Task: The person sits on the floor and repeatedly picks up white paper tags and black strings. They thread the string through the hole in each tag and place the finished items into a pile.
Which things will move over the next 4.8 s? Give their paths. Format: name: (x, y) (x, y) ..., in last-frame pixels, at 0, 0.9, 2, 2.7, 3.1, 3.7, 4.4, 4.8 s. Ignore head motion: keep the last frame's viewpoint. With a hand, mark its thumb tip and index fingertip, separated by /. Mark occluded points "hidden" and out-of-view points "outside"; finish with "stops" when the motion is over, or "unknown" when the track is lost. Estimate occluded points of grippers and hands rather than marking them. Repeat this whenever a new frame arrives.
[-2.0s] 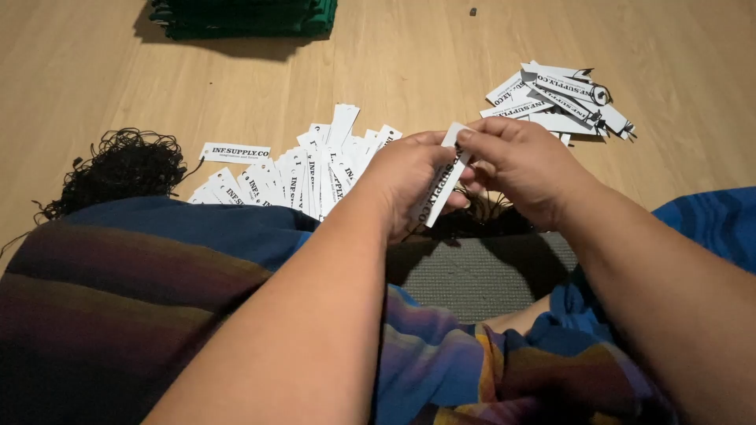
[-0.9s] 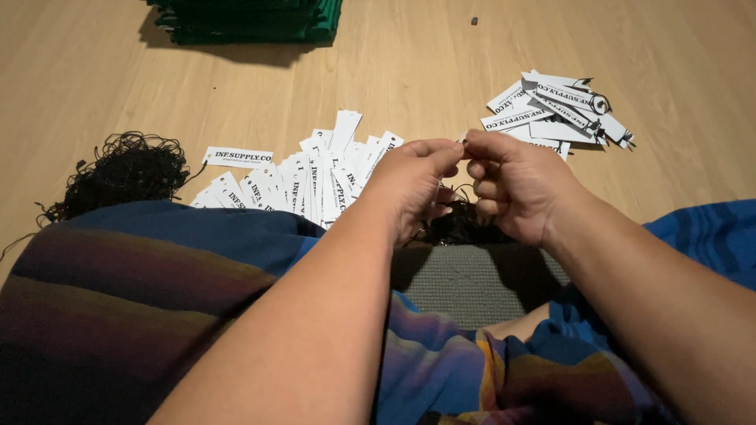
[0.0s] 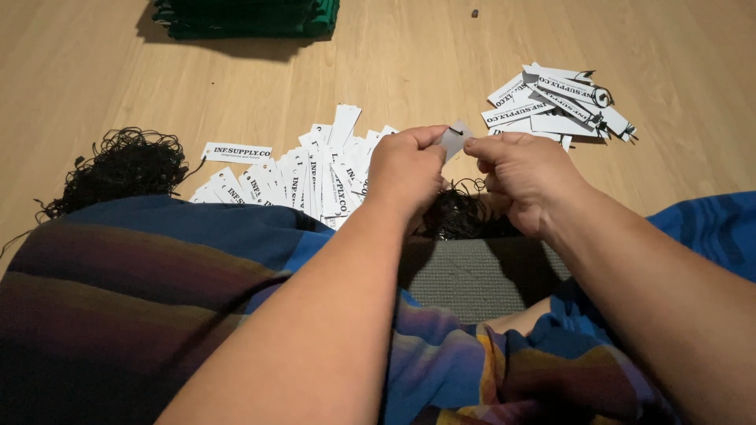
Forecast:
white paper tag: (444, 153) (446, 169) (452, 150) (459, 138) (459, 134) (460, 129) (473, 115) (439, 132)
left hand: (440, 155)/(451, 133) (460, 141)/(458, 139) (447, 143)/(457, 124) (452, 145)/(471, 123) (460, 139)/(476, 116) (458, 126)/(466, 131) (469, 112)/(474, 118) (457, 125)/(442, 120)
right hand: (460, 142)/(472, 151) (463, 143)/(483, 148) (468, 135)/(470, 141) (468, 145)/(474, 163) (465, 129)/(475, 138) (467, 127)/(482, 132) (474, 127)/(491, 129) (460, 128)/(466, 138)

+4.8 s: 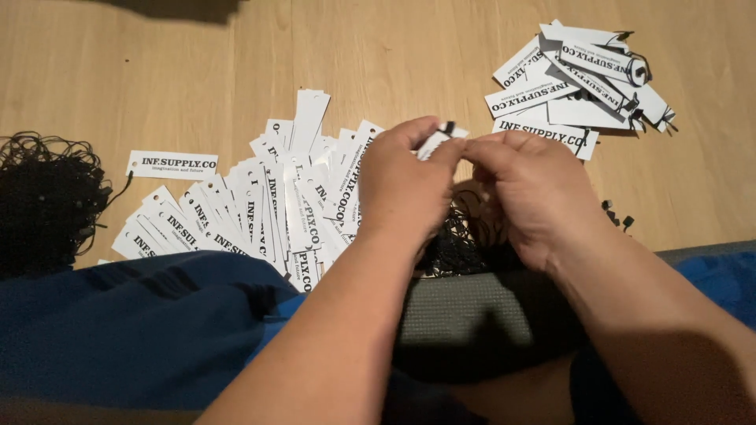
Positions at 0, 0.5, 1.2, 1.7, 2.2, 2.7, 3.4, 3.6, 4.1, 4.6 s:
white paper tag: (433, 144) (445, 164) (456, 172) (445, 154) (434, 155) (444, 211) (418, 261) (412, 254) (470, 181) (667, 125)
black string: (448, 130) (455, 141) (455, 144) (456, 146) (446, 159) (446, 182) (446, 217) (433, 200) (470, 137) hidden
left hand: (458, 140)/(437, 123) (434, 148)/(446, 127) (443, 152)/(461, 162) (471, 160)/(460, 145) (417, 166)/(448, 138) (479, 242)/(448, 232) (439, 212)/(447, 220) (410, 206)/(429, 202) (396, 190)/(378, 184) (355, 225)/(352, 211)
right hand: (462, 141)/(470, 155) (458, 144)/(466, 164) (467, 159)/(458, 160) (469, 139)/(477, 141) (465, 147)/(462, 155) (465, 203)/(464, 200) (461, 240)/(469, 240) (441, 258)/(438, 247) (455, 228)/(464, 232) (467, 248)/(465, 231)

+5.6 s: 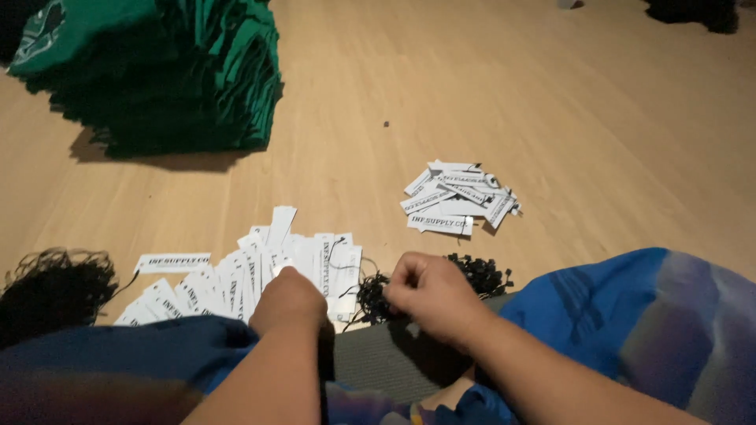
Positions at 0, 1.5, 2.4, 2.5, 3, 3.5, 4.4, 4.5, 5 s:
white paper tag: hidden hidden hidden hidden hidden (312, 249) (391, 258) (394, 261) (381, 260)
black string: (383, 287) (390, 260) (390, 250) (379, 261) (373, 295) (368, 284) (399, 268) stops
left hand: (301, 297)/(299, 292) (352, 272)/(356, 279) (327, 290)/(315, 294) (340, 273)/(311, 274) (333, 277)/(307, 278) (321, 276)/(316, 281) (390, 275)/(392, 274) (393, 278)/(394, 281) (381, 261)/(385, 244)
right hand: (388, 295)/(393, 300) (420, 250)/(415, 248) (397, 232)/(405, 237) (397, 245)/(412, 242) (381, 296)/(376, 284) (384, 284)/(376, 287) (402, 245)/(402, 249) (402, 244)/(400, 247) (398, 233)/(399, 237)

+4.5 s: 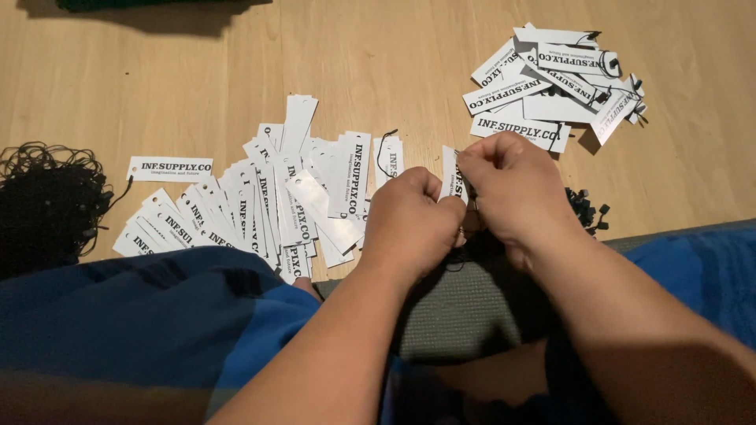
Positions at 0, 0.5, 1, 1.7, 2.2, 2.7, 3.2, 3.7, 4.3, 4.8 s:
white paper tag: (452, 185) (438, 188) (446, 175) (448, 177) (449, 183) (399, 194) (399, 231) (407, 250) (409, 247) (417, 229)
black string: (459, 195) (464, 193) (471, 200) (468, 197) (457, 193) (450, 138) (428, 205) (428, 211) (432, 201) (429, 218)
left hand: (451, 211)/(451, 214) (440, 194)/(445, 162) (442, 200)/(449, 161) (435, 202)/(444, 158) (438, 196)/(448, 191) (403, 168)/(406, 151) (401, 207)/(405, 190) (423, 228)/(426, 213) (442, 213)/(429, 221) (418, 234)/(415, 230)
right hand: (467, 161)/(463, 164) (468, 150)/(467, 154) (479, 160)/(472, 160) (477, 161)/(472, 161) (455, 182)/(450, 178) (546, 134)/(531, 143) (441, 225)/(438, 221) (440, 225)/(439, 228) (446, 216)/(443, 221) (447, 236)/(446, 234)

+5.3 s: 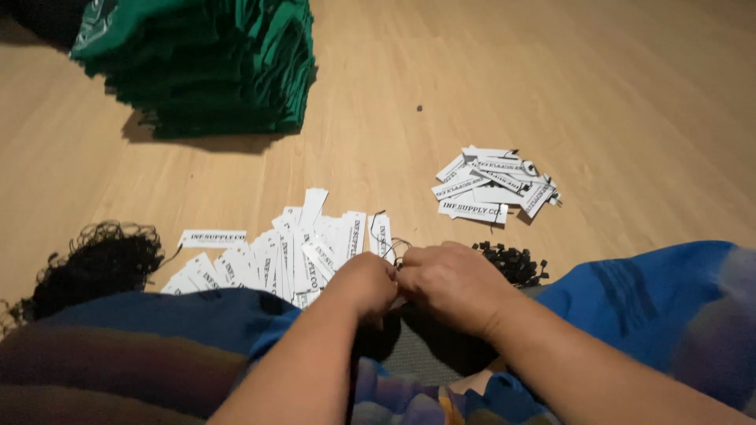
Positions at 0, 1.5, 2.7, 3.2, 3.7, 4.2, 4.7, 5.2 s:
white paper tag: hidden (395, 248) (389, 244) (407, 257) (392, 270) (393, 249) (524, 179) (524, 179)
black string: (396, 270) (403, 258) (402, 236) (408, 251) (403, 238) (395, 216) hidden hidden
black string: hidden hidden hidden hidden hidden hidden (437, 253) (413, 261)
left hand: (398, 296)/(401, 294) (393, 261)/(398, 269) (394, 240)/(394, 234) (421, 271)/(406, 274) (402, 232)/(397, 244) (375, 216)/(369, 239) (335, 278)/(328, 269) (407, 270)/(400, 245)
right hand: (406, 287)/(413, 294) (412, 274)/(416, 278) (418, 251)/(420, 252) (415, 248)/(420, 247) (408, 247)/(412, 245) (397, 270)/(405, 272) (442, 286)/(441, 289) (422, 258)/(424, 264)

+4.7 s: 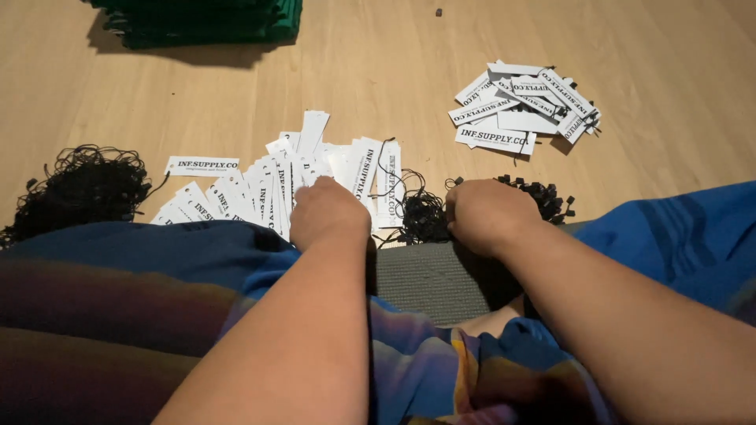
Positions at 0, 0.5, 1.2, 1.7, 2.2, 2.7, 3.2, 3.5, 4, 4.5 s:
black string: (452, 185) (426, 193) (435, 148) (408, 158) (419, 177) (420, 179) (422, 194) (424, 201) stops
left hand: (338, 210)/(330, 200) (419, 203)/(411, 174) (414, 164)/(418, 164) (338, 150)/(345, 147) (435, 188)/(431, 208) (411, 174)/(387, 206) (334, 215)/(311, 200) (331, 201)/(319, 188) (327, 204)/(324, 191) (358, 202)/(329, 190)
right hand: (455, 221)/(454, 225) (437, 190)/(437, 197) (472, 147)/(468, 147) (476, 177)/(476, 181) (427, 203)/(414, 194) (433, 186)/(429, 187) (433, 194)/(432, 198) stops

